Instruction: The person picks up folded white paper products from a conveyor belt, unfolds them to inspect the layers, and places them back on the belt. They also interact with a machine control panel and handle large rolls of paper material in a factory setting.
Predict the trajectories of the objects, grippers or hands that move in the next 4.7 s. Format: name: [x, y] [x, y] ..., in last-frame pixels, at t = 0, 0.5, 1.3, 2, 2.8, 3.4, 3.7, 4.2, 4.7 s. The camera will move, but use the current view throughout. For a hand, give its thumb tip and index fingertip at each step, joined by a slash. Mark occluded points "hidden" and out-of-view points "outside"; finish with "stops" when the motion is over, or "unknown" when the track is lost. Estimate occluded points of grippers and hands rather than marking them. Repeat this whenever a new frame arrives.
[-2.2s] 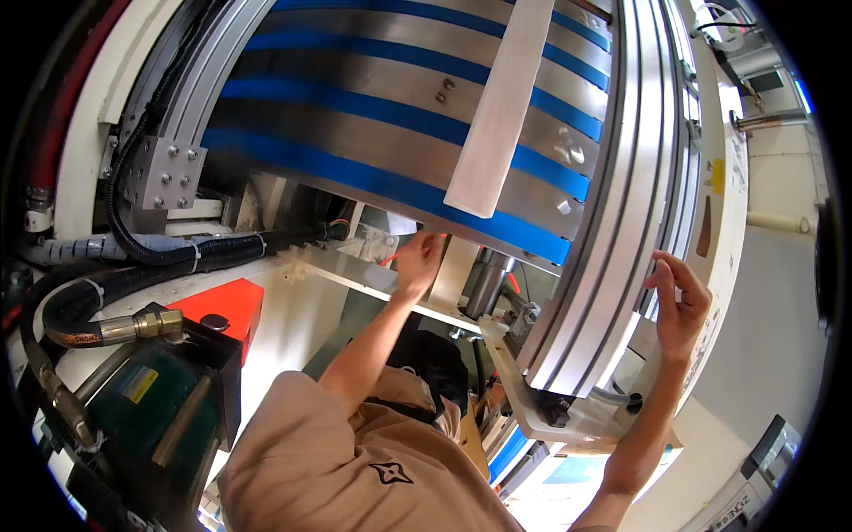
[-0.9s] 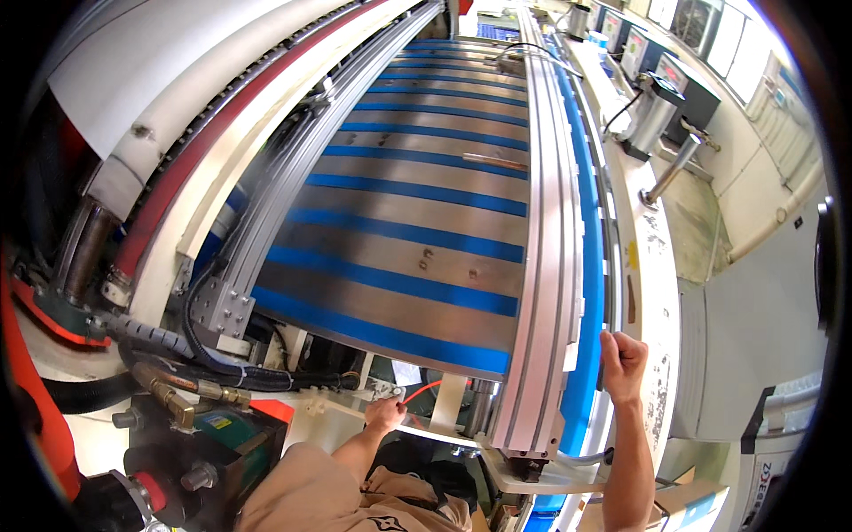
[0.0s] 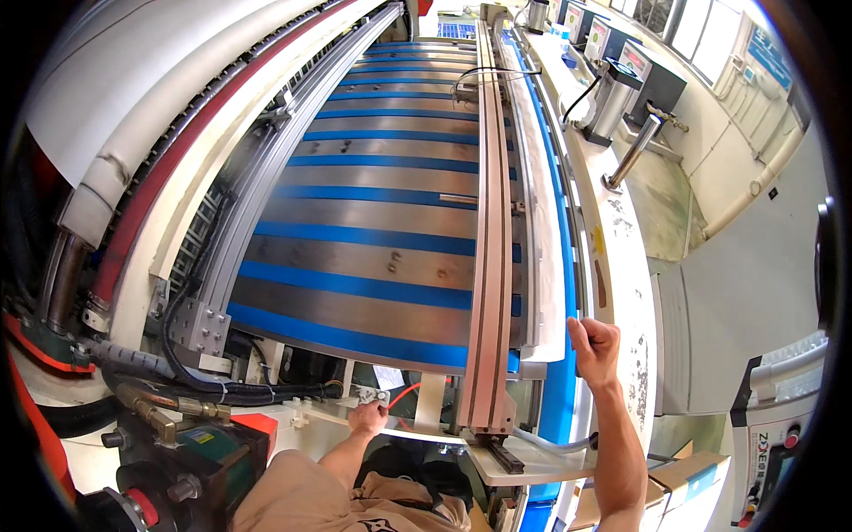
long folded white paper stack: hidden hidden hidden [303, 154] [303, 154] [323, 229] [341, 234] [376, 240] [555, 268]
left hand: [384, 407]/[378, 408] [383, 408]/[378, 409] [384, 407]/[378, 409] [384, 408]/[379, 408] [276, 342]/[279, 341] [299, 320]/[294, 324] [338, 325]/[335, 324] [399, 336]/[396, 334] [399, 355]/[403, 361]

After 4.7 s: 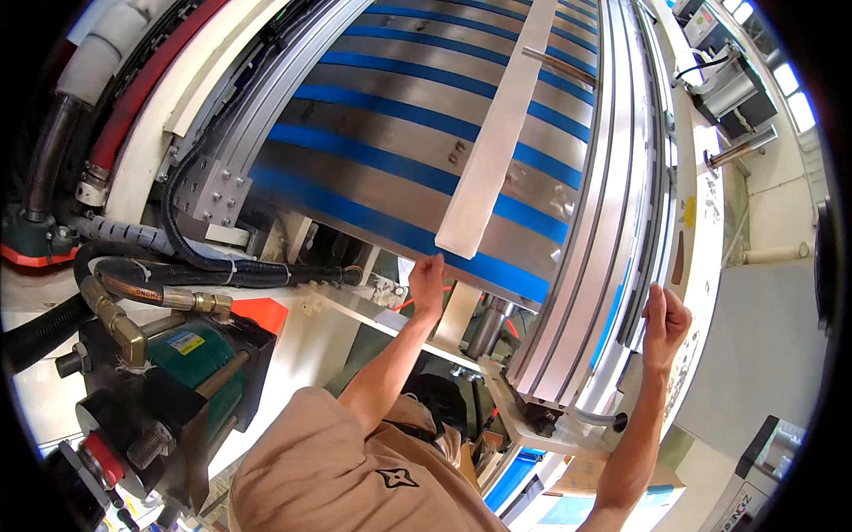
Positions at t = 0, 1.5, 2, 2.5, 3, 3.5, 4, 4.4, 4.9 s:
left hand: [439, 257]/[442, 264] [402, 306]/[392, 309] [401, 306]/[391, 312] [409, 306]/[397, 318] [408, 306]/[400, 314] [410, 307]/[402, 313] [409, 303]/[402, 308] [388, 295]/[388, 291] [322, 223]/[316, 222]
right hand: [659, 285]/[652, 319] [677, 283]/[655, 303] [679, 284]/[656, 304] [683, 295]/[665, 319] [679, 284]/[661, 307] [682, 284]/[663, 309] [680, 280]/[662, 303] stops

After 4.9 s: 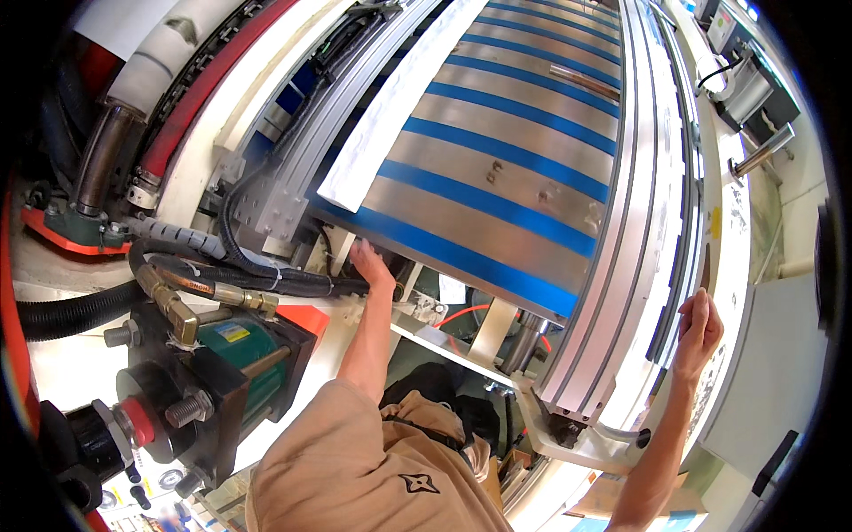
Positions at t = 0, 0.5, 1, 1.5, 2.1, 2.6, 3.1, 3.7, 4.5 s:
long folded white paper stack: [398, 101] [422, 100] [477, 83] [509, 101] [509, 101] hidden hidden hidden hidden
left hand: [364, 239]/[358, 238] [365, 212]/[341, 217] [405, 222]/[388, 215] [428, 333]/[424, 314] [318, 454]/[328, 449] [255, 479]/[265, 474] [215, 458]/[224, 455] [187, 436]/[192, 433] [167, 433]/[173, 432]
right hand: [705, 293]/[685, 316] [706, 296]/[685, 318] [702, 295]/[680, 317] [690, 264]/[674, 281] [416, 463]/[414, 460] [319, 450]/[323, 454] [275, 414]/[279, 417] [177, 357]/[180, 358] [161, 367]/[162, 368]

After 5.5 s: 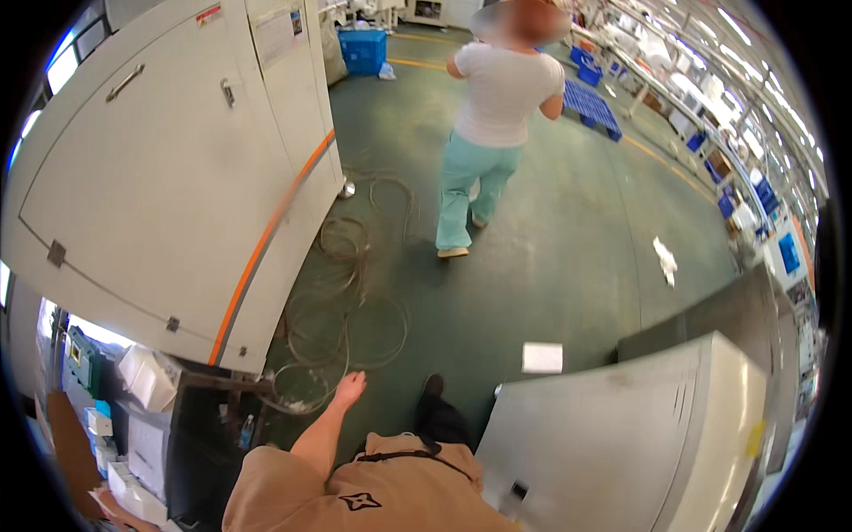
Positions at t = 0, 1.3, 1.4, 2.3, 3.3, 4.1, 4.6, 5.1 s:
left hand: [363, 373]/[365, 381] [420, 184]/[416, 192] [436, 187]/[432, 188] [419, 74]/[418, 78] [420, 57]/[420, 60] [404, 57]/[404, 60] [378, 64]/[380, 65] [325, 60]/[324, 63]
right hand: [464, 484]/[458, 487] [514, 175]/[512, 179] [521, 145]/[520, 149] [489, 115]/[488, 118] [478, 71]/[478, 74] [428, 37]/[428, 39] [369, 38]/[369, 41] [321, 39]/[322, 42]

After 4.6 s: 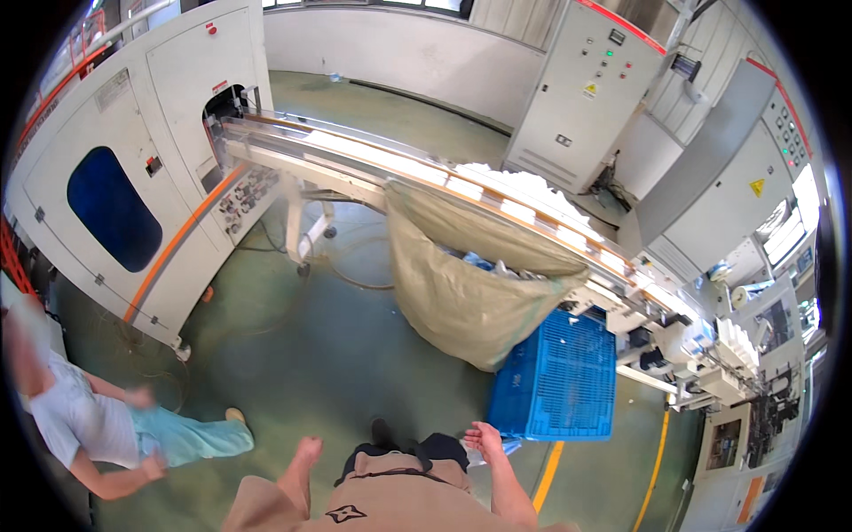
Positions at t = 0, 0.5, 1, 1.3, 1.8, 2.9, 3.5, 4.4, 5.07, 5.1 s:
left hand: [320, 440]/[321, 444] [323, 312]/[324, 313] [323, 150]/[325, 149] [346, 124]/[347, 124] [355, 131]/[356, 132] stops
right hand: [478, 423]/[472, 424] [438, 286]/[429, 292] [395, 159]/[389, 163] [390, 157]/[389, 161] [385, 164]/[389, 165] stops

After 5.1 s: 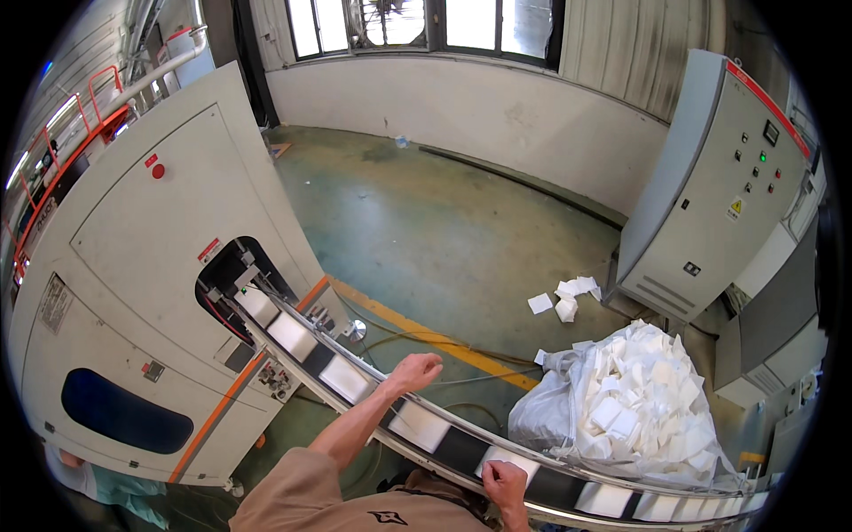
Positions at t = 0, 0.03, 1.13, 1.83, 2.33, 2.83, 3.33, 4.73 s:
left hand: [440, 368]/[439, 360] [440, 368]/[439, 359] [439, 367]/[439, 360] [429, 362]/[429, 357] [426, 359]/[425, 355] [425, 359]/[425, 356] [426, 361]/[424, 358] [390, 344]/[391, 337]

